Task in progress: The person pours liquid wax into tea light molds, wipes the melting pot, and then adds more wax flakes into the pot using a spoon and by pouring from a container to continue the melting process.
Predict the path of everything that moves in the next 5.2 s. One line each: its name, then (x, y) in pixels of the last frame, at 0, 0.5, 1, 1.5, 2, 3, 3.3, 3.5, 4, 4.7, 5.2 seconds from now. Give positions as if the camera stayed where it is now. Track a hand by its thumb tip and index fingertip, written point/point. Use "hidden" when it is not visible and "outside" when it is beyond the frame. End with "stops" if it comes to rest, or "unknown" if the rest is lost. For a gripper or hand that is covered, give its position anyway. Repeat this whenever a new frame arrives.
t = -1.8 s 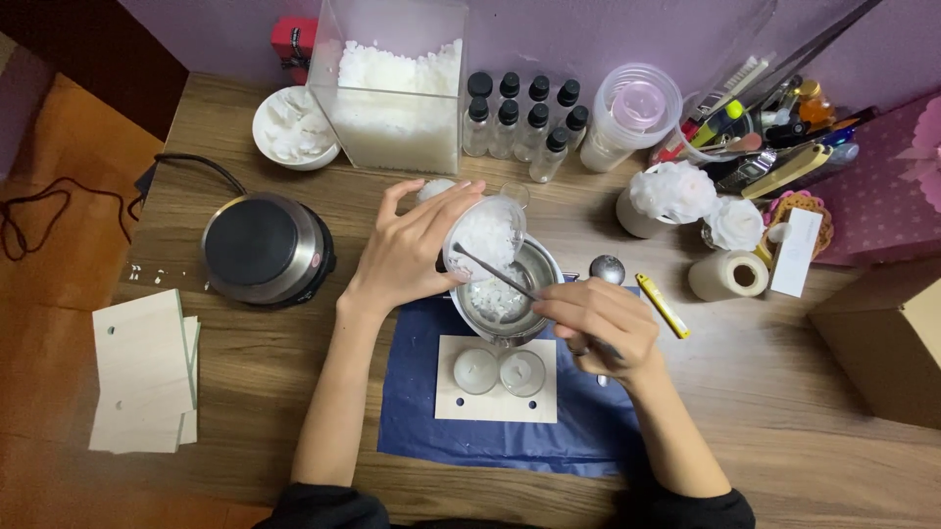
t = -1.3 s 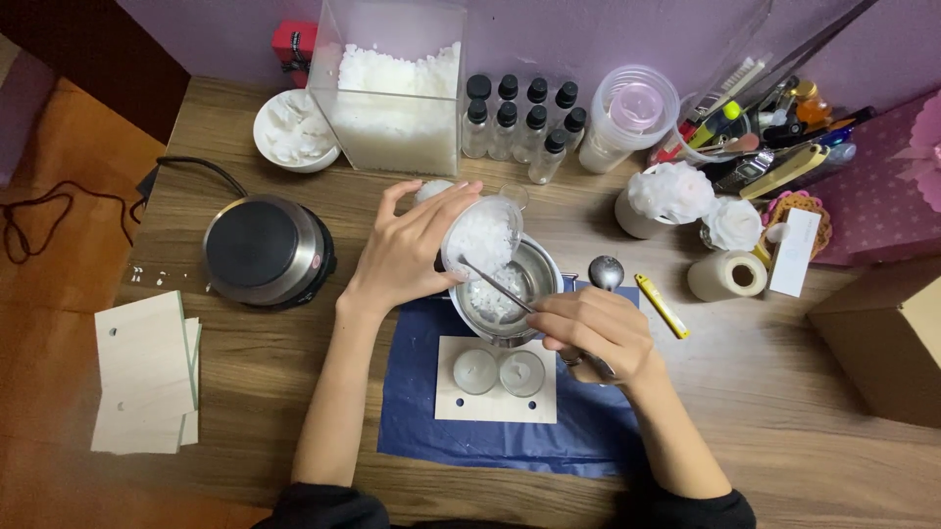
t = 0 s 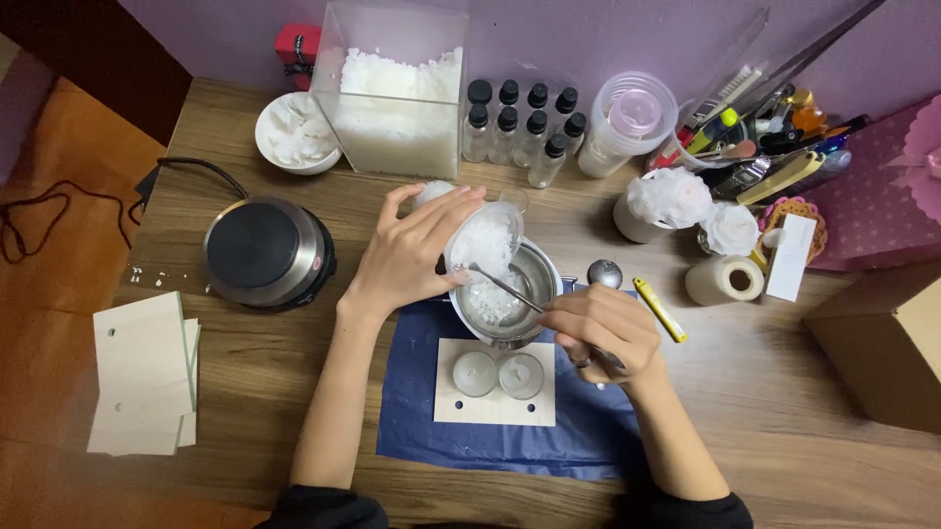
thin metal stirring spoon: (544, 313) (543, 305) (536, 314) (532, 310) (539, 312) (568, 285) (573, 284) (575, 281) (580, 298) (538, 309) (530, 308)
right hand: (557, 332)/(540, 323) (557, 328)/(539, 315) (549, 334)/(533, 322) (542, 332)/(527, 323) (550, 332)/(532, 321) (576, 307)/(567, 297) (582, 282)/(569, 288) (585, 277)/(570, 287) (589, 305)/(573, 301) (552, 329)/(537, 318) (546, 330)/(530, 320)

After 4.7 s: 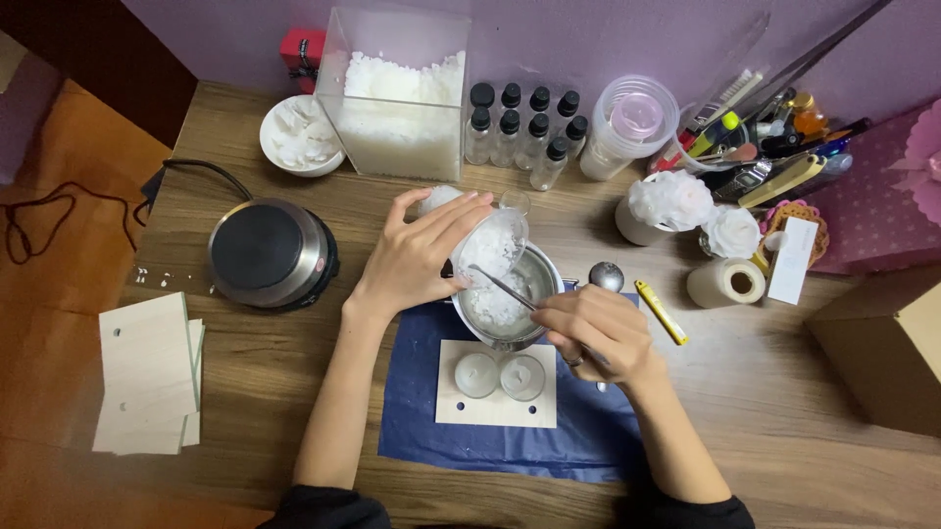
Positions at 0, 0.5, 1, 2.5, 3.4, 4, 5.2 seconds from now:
thin metal stirring spoon: (538, 312) (531, 311) (548, 299) (545, 301) (544, 294) (545, 286) (550, 280)
right hand: (552, 331)/(537, 321) (546, 332)/(531, 323) (560, 318)/(545, 307) (558, 323)/(540, 308) (558, 315)/(541, 303) (560, 309)/(540, 296) (553, 296)/(542, 284)

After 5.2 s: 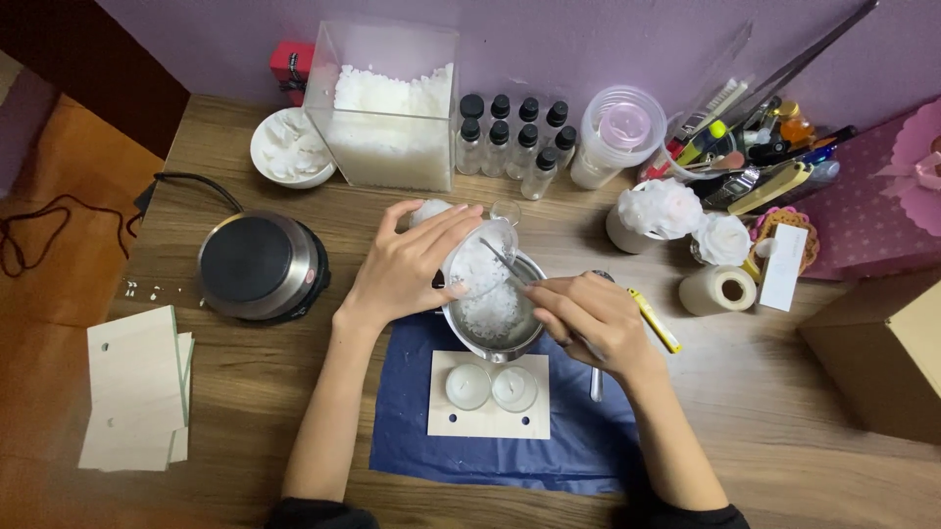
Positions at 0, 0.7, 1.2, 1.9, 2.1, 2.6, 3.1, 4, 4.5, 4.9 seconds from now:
thin metal stirring spoon: (535, 292) (508, 296) (516, 295) (521, 297) (513, 307) (515, 308) (511, 327) (538, 309) stops
left hand: (467, 286)/(483, 220) (465, 286)/(471, 213) (471, 285)/(463, 208) (475, 286)/(465, 207) (477, 291)/(465, 208) (475, 292)/(459, 209) (477, 292)/(463, 210) (476, 296)/(454, 223) stops
right hand: (538, 309)/(527, 297) (510, 314)/(501, 304) (514, 310)/(506, 299) (518, 313)/(514, 304) (515, 325)/(507, 314) (512, 324)/(507, 315) (506, 345)/(503, 335) (538, 320)/(528, 312) (538, 319)/(531, 317) (538, 312)/(530, 305)

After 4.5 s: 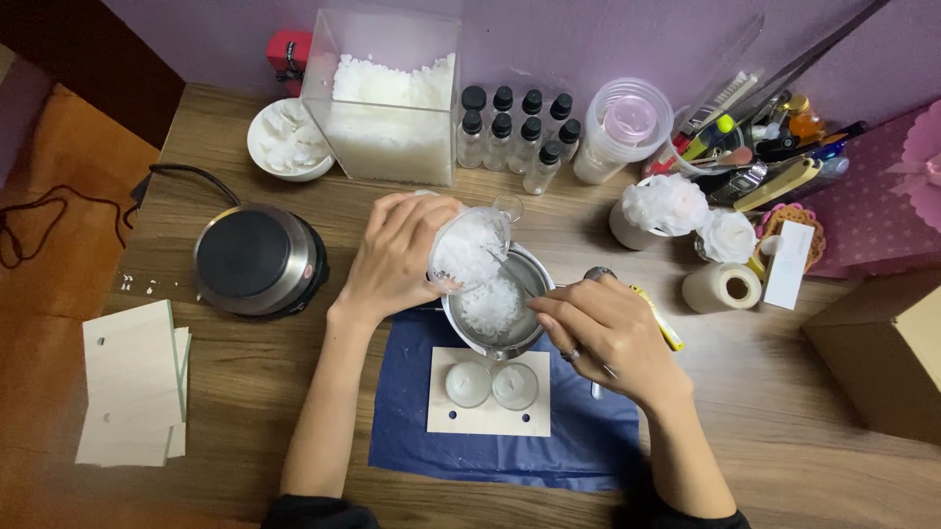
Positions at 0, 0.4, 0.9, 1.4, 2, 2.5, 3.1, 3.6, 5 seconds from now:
thin metal stirring spoon: (547, 307) (546, 302) (542, 319) (549, 309) (553, 297) (560, 307) (546, 316) (537, 316) (546, 333)
left hand: (468, 281)/(457, 214) (470, 280)/(459, 213) (473, 278)/(461, 210) (471, 280)/(473, 214) stops
right hand: (543, 313)/(535, 310) (542, 305)/(534, 298) (538, 324)/(528, 323) (544, 307)/(539, 308) (550, 297)/(543, 300) (558, 309)/(547, 308) (544, 321)/(535, 321) (530, 316)/(523, 317) (535, 333)/(528, 332)

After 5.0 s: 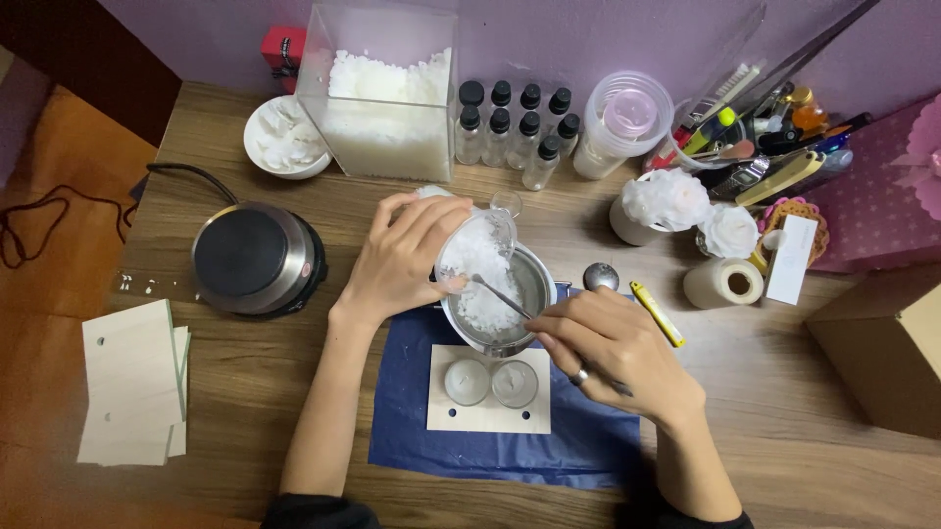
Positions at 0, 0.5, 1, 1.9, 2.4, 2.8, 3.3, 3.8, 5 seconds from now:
thin metal stirring spoon: (548, 332) (549, 316) (547, 330) (566, 310) (560, 316) (546, 307) (537, 318) stops
right hand: (537, 332)/(530, 331) (542, 314)/(537, 316) (537, 329)/(528, 331) (556, 309)/(548, 312) (551, 310)/(546, 319) (541, 307)/(539, 314) (530, 324)/(523, 323) stops

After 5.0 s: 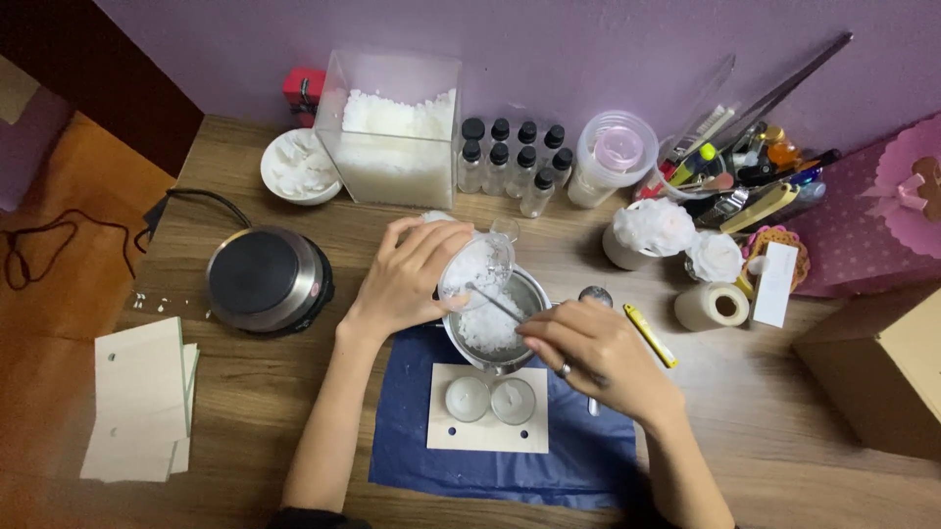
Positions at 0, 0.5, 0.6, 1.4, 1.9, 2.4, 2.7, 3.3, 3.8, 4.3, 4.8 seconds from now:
thin metal stirring spoon: (535, 332) (534, 339) (532, 337) (550, 329) (559, 331) (562, 318) (554, 317) (555, 323) (562, 330) (559, 329) (565, 320)
right hand: (528, 337)/(523, 338) (526, 343)/(523, 346) (525, 343)/(525, 347) (544, 330)/(542, 336) (551, 330)/(548, 332) (556, 320)/(547, 319) (546, 320)/(539, 322) (550, 327)/(541, 330) (559, 337)/(551, 341) (552, 335)/(546, 337) (554, 321)/(548, 324)

